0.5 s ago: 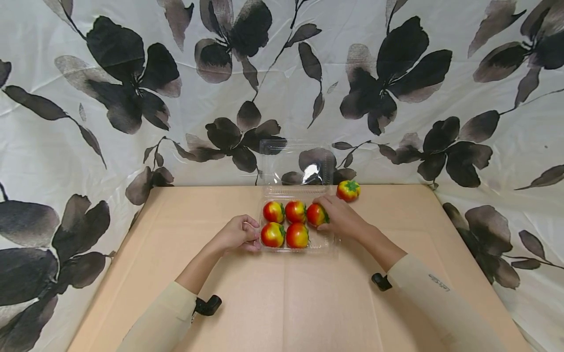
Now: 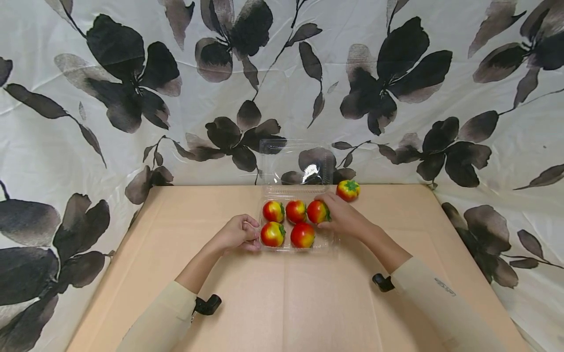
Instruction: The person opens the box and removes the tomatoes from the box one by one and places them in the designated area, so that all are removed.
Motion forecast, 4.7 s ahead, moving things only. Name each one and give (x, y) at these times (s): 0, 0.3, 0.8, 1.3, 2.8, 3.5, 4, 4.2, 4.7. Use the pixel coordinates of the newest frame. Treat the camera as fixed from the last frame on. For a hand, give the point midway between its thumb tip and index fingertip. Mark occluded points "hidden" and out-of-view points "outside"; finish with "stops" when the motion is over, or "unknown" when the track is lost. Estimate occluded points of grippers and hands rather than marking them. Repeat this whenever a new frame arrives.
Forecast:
red and yellow tomato: (318, 211) (321, 209) (335, 206) (357, 203) (376, 193) stops
right hand: (315, 214) (317, 212) (330, 207) (356, 204) (377, 193) stops

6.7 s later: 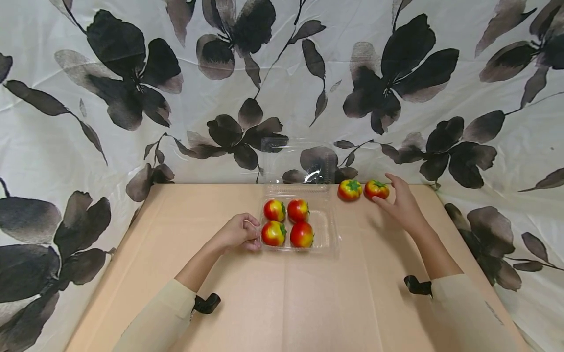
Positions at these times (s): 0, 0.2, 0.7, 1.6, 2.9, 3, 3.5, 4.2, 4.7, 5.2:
red and yellow tomato: (301, 235) (301, 235) (301, 235) (301, 235) (300, 235) (300, 235) (303, 234) (315, 227) (328, 221) (349, 215)
right hand: (380, 186) (370, 190) (345, 204) (308, 232) (295, 236) (295, 236) (297, 235) (307, 231) (324, 223) (345, 217)

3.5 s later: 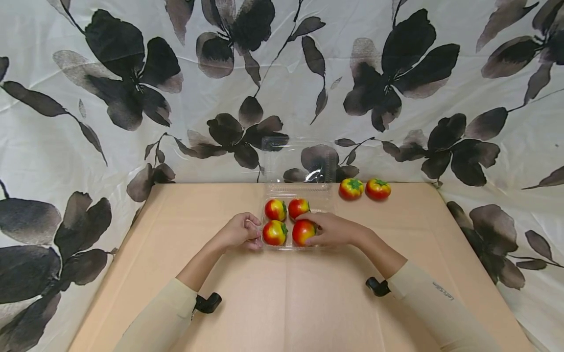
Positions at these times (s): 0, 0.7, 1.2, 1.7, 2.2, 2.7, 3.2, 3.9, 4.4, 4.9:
red and yellow tomato: (304, 233) (316, 226) (330, 220) (351, 214) (374, 208) (394, 200) (406, 194) stops
right hand: (299, 234) (308, 229) (325, 222) (347, 215) (372, 208) (392, 199) (405, 192) (411, 187) stops

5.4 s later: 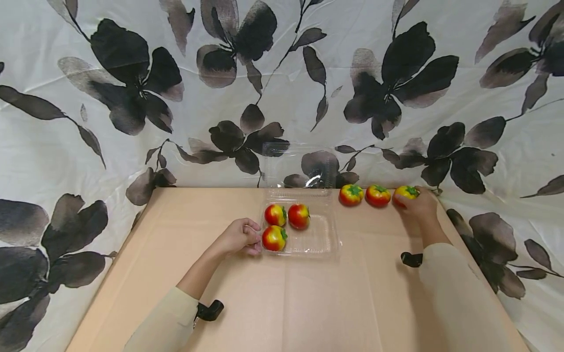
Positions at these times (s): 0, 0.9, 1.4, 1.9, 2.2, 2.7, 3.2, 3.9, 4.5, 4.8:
right hand: (410, 192) (409, 191) (412, 190) (411, 190) (402, 190) (376, 194) (344, 202) (306, 208) (296, 214) (294, 218)

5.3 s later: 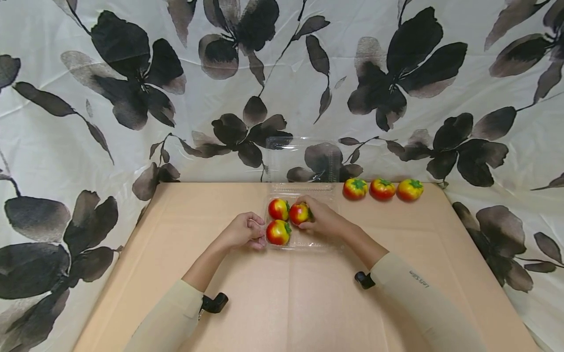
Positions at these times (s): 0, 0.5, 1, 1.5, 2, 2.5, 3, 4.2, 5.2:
red and yellow tomato: (300, 214) (300, 214) (304, 210) (315, 206) (331, 203) (348, 200) (364, 201) (359, 212) (359, 213)
right hand: (295, 217) (295, 216) (298, 213) (308, 208) (326, 203) (342, 200) (357, 201) (355, 211) (354, 212)

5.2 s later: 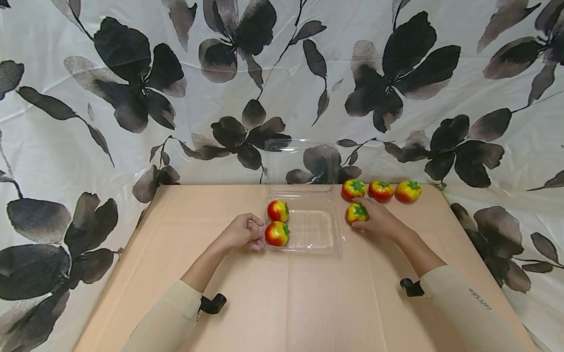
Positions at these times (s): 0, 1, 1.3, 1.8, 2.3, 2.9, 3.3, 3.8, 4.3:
right hand: (352, 213) (353, 213) (353, 214) (353, 213) (346, 207) (316, 218) (297, 228) (282, 233) (274, 234)

